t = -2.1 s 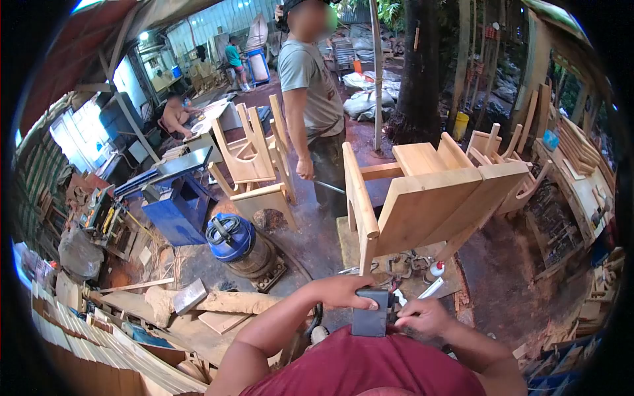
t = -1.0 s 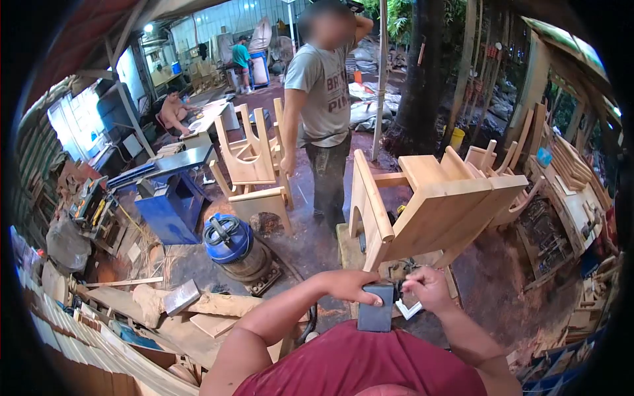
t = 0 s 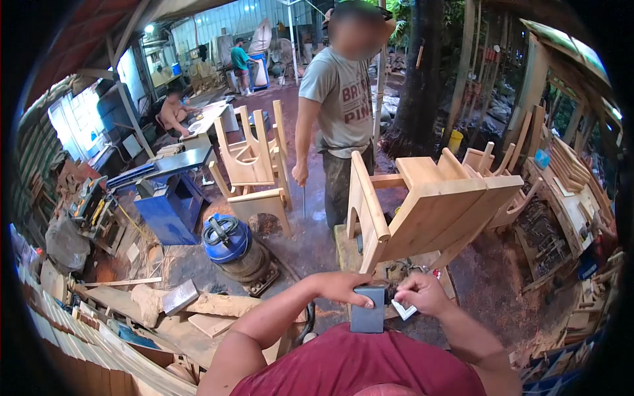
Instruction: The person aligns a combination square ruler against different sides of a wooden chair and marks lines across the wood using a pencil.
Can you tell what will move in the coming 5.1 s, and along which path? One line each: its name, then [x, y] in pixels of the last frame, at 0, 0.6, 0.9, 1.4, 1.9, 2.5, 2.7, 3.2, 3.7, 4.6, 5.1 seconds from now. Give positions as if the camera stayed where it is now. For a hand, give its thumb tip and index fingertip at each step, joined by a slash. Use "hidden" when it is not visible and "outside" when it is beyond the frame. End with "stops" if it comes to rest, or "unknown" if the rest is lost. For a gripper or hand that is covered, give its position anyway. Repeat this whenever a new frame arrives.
gray hand-crank pencil sharpener: [369, 308] [369, 309] [367, 314] [366, 317] [366, 316] [373, 313] [367, 315] [367, 311] [363, 311] [378, 304] [381, 302]
right hand: [398, 294]/[400, 292] [400, 291]/[404, 289] [395, 315]/[398, 315] [391, 313]/[395, 313] [396, 321]/[401, 321] [399, 285]/[403, 286] [396, 321]/[402, 319] [393, 307]/[399, 307] [388, 309]/[388, 308] [412, 279]/[412, 271] [406, 300]/[410, 304]

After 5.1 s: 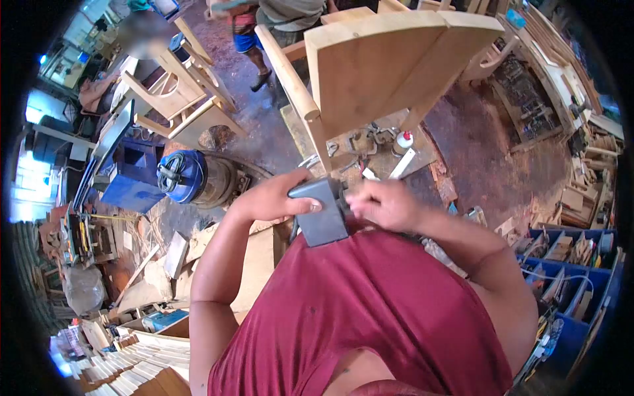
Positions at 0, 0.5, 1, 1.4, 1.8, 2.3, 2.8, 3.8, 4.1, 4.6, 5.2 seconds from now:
gray hand-crank pencil sharpener: [320, 211] [324, 214] [339, 216] [363, 214] [390, 215] [424, 213] [439, 199] [426, 234] [427, 257] [445, 259] [448, 260]
light wooden pencil: hidden hidden hidden hidden hidden hidden hidden [387, 180] [382, 199] [399, 228] [423, 239]
left hand: [318, 205]/[308, 187] [320, 213]/[318, 183] [337, 214]/[334, 187] [361, 208]/[358, 187] [378, 212]/[373, 187] [423, 208]/[417, 185] [446, 192]/[434, 176] [391, 180]/[395, 182] [383, 202]/[387, 197] [398, 232]/[400, 229] [421, 241]/[415, 242]
right hand: [353, 203]/[361, 206] [353, 166]/[356, 171] [372, 218]/[375, 218] [396, 220]/[398, 223] [419, 208]/[421, 211] [449, 190]/[448, 192] [450, 203]/[444, 192] [431, 231]/[430, 232] [435, 256]/[431, 268] [445, 261]/[440, 268] [420, 329]/[421, 330]

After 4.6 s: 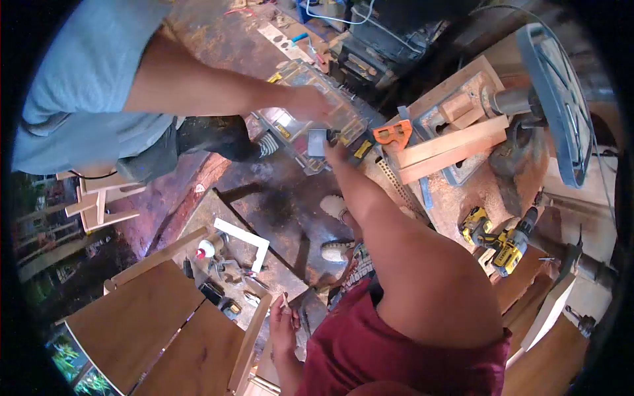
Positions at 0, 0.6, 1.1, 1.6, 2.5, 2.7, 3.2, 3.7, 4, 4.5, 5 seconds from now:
light wooden pencil: [284, 302] [280, 309] [284, 364] [277, 367] outside outside outside outside outside outside outside
orange combination square with steel ruler: [393, 135] [393, 135] [393, 135] [313, 261] outside outside outside outside outside outside outside
left hand: [288, 305]/[286, 293] [282, 314]/[288, 312] [285, 365]/[289, 363] [288, 366]/[282, 358] outside outside outside outside outside outside outside
right hand: [321, 142]/[333, 140] [419, 178]/[421, 172] [401, 189]/[417, 177] [328, 289]/[324, 282] outside outside outside outside outside outside outside

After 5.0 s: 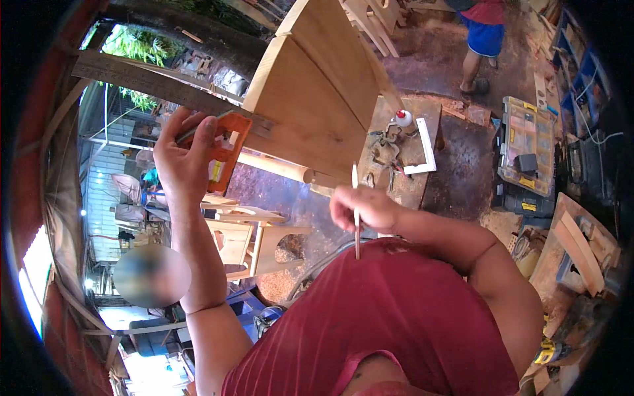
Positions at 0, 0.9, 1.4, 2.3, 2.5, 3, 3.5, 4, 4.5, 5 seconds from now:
light wooden pencil: [357, 211] [252, 123] [299, 109] [361, 158] [348, 161] [332, 155] [333, 155] [329, 152] [330, 152] [330, 147]
orange combination square with steel ruler: [222, 142] [210, 94] [242, 92] [242, 95] [244, 88] [239, 86] stops
left hand: [207, 118]/[193, 106] [153, 111]/[183, 45] [230, 88]/[230, 57] [250, 100]/[211, 50] [253, 103]/[218, 47] [257, 101]/[218, 49] stops
right hand: [340, 186]/[338, 217] [236, 124]/[238, 113] [274, 120]/[272, 104] [354, 148]/[325, 146] [324, 145]/[303, 141] [294, 141]/[292, 134] [290, 137]/[293, 131] [283, 139]/[286, 136] stops

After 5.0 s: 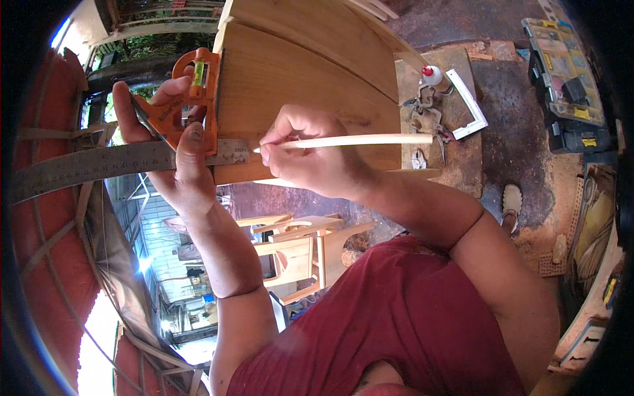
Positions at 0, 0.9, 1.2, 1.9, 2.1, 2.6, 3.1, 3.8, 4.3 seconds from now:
light wooden pencil: [343, 141] [347, 125] [389, 153] [331, 127] [330, 103] [331, 69] [335, 76] [317, 88] [327, 102]
orange combination square with steel ruler: [190, 109] [190, 109] [153, 190] [218, 218] [232, 218] [236, 222] [232, 222] [227, 227] [226, 227]
left hand: [199, 118]/[121, 87] [197, 119]/[120, 88] [160, 198]/[98, 217] [246, 212]/[200, 233] [254, 200]/[214, 207] [253, 207]/[245, 213] [243, 204]/[247, 207] [239, 208]/[244, 212] [242, 204]/[227, 218]
right hand: [266, 149]/[271, 146] [276, 136]/[276, 132] [320, 145]/[303, 144] [278, 143]/[276, 142] [283, 133]/[275, 129] [293, 121]/[280, 127] [294, 122]/[279, 125] [270, 128]/[260, 123] [272, 132]/[259, 125]

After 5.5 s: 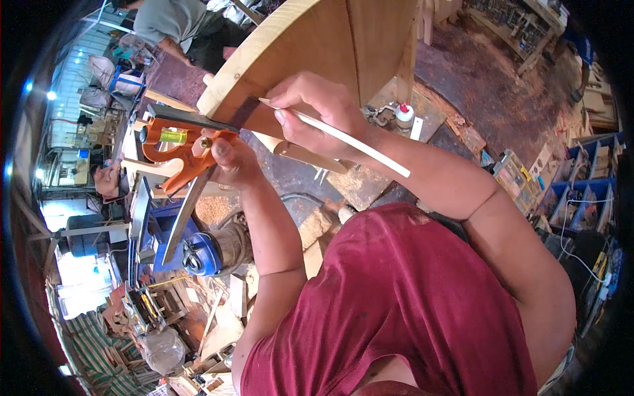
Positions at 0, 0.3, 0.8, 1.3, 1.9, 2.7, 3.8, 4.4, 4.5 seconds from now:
light wooden pencil: [337, 134] [339, 134] [418, 155] [415, 150] [366, 217] [336, 171] [448, 138] [413, 147] [422, 150]
orange combination square with steel ruler: [184, 148] [185, 149] [191, 199] [163, 178] [254, 39] [269, 23] [245, 30] [167, 55] [146, 102]
left hand: [217, 143]/[178, 133] [219, 144]/[181, 130] [211, 203]/[202, 181] [168, 191]/[158, 174] [246, 34]/[253, 28] [255, 32]/[256, 13] [232, 46]/[221, 34] [146, 80]/[146, 65] [126, 124]/[128, 102]
right hand: [283, 112]/[281, 103] [285, 112]/[282, 103] [385, 138]/[380, 128] [377, 136]/[372, 128] [333, 192]/[331, 184] [290, 145]/[285, 138] [412, 132]/[408, 137] [369, 136]/[363, 124] [383, 136]/[378, 121]

